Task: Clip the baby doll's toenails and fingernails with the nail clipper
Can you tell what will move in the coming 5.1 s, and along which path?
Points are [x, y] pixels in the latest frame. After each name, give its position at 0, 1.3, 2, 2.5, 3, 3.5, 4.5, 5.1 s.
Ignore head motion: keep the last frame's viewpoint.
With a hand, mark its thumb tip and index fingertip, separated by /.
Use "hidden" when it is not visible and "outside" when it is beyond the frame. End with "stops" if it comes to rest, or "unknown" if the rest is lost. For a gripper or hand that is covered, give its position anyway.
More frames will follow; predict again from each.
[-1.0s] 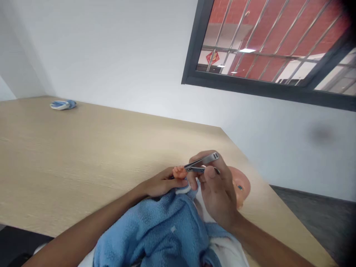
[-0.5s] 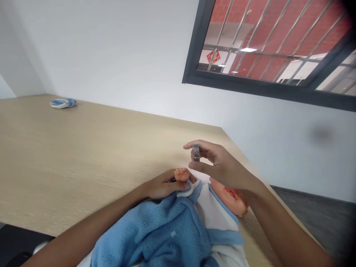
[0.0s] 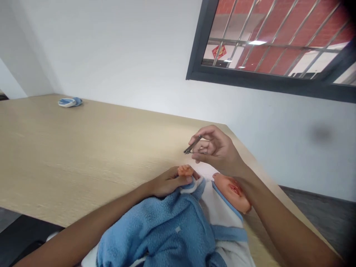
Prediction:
metal nail clipper: [192, 145] [207, 145] [207, 148] [209, 148] [210, 147] [209, 146] [208, 146] [199, 144]
baby doll in blue and white outfit: [182, 222] [187, 229] stops
left hand: [195, 177]/[199, 181] [206, 176]/[204, 183] stops
right hand: [192, 158]/[198, 138] [207, 147]/[208, 134] [204, 153]/[204, 135] [203, 150]/[206, 137] [201, 156]/[208, 137] [199, 153]/[206, 137] [198, 153]/[204, 140] [193, 153]/[190, 137]

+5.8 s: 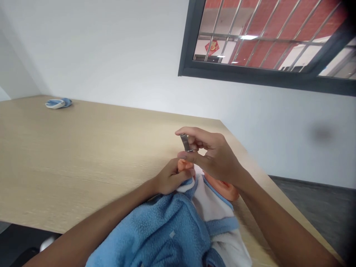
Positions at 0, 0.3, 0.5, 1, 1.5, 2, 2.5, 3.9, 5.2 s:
metal nail clipper: [186, 143] [184, 141] [188, 139] [198, 141] [198, 143] [201, 145] [199, 145] [200, 143] [190, 140]
right hand: [176, 154]/[176, 137] [176, 147]/[176, 141] [179, 147]/[180, 135] [188, 149]/[199, 138] [188, 156]/[200, 139] [191, 155]/[201, 151] [189, 150]/[197, 150] [189, 150]/[191, 131] [182, 152]/[182, 136]

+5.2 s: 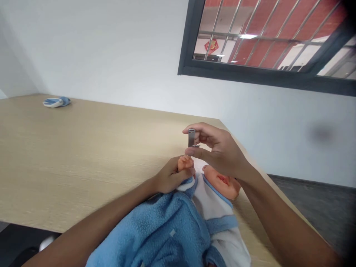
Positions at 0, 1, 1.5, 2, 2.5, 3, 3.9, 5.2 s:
metal nail clipper: [191, 139] [185, 143] [184, 141] [184, 141] [193, 138] [199, 142] [198, 147] [196, 164]
right hand: [183, 151]/[183, 135] [176, 152]/[174, 136] [175, 152]/[173, 134] [175, 151]/[174, 138] [184, 149]/[185, 133] [195, 149]/[196, 137] [201, 158]/[195, 142] [204, 169]/[195, 160]

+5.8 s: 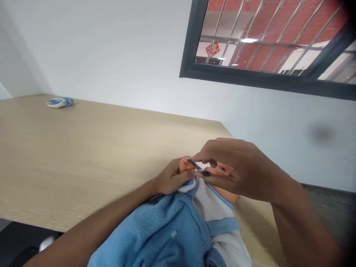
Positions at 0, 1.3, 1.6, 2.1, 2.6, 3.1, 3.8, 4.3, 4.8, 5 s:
right hand: [202, 170]/[195, 166] [197, 168]/[195, 164] [198, 171]/[193, 162] [192, 170]/[189, 164] [199, 169]/[199, 159] [201, 169]/[201, 159] [207, 167]/[206, 163] [203, 167]/[201, 168] [201, 169]/[204, 173] [199, 169]/[201, 173]

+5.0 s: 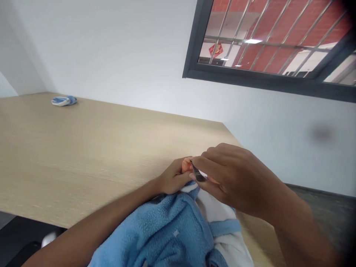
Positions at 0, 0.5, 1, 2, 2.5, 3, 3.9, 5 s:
left hand: [202, 175]/[204, 172] [202, 174]/[203, 174] [200, 173]/[200, 177] [199, 172]/[200, 175] [199, 174]/[198, 176] [199, 174]/[200, 176] [197, 174]/[197, 175] [197, 174]/[194, 174]
right hand: [199, 171]/[201, 174] [201, 171]/[202, 171] [205, 169]/[202, 165] [204, 168]/[203, 165] [205, 172]/[200, 166] [201, 172]/[195, 166] [202, 167]/[206, 178] [202, 169]/[203, 178]

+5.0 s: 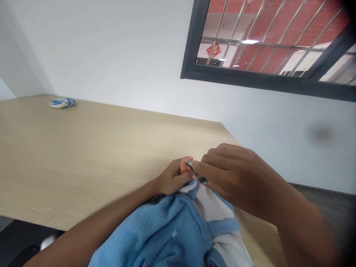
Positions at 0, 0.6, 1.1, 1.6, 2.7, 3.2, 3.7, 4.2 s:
metal nail clipper: [196, 172] [196, 172] [196, 170] [196, 170] [194, 176] [190, 173] [187, 163] [186, 163]
baby doll in blue and white outfit: [179, 224] [179, 224] [179, 225] [179, 225] [179, 225] [178, 222] [177, 217] [177, 217]
left hand: [198, 173]/[195, 174] [198, 173]/[197, 174] [198, 174]/[198, 175] [198, 173]/[199, 175] [199, 173]/[198, 174] [197, 169]/[197, 173] [191, 161]/[193, 162] [190, 161]/[193, 163]
right hand: [203, 168]/[204, 178] [200, 169]/[206, 178] [207, 164]/[197, 166] [203, 165]/[210, 178] [197, 169]/[201, 176] [193, 167]/[194, 173] [191, 160]/[185, 160] [190, 159]/[185, 158]

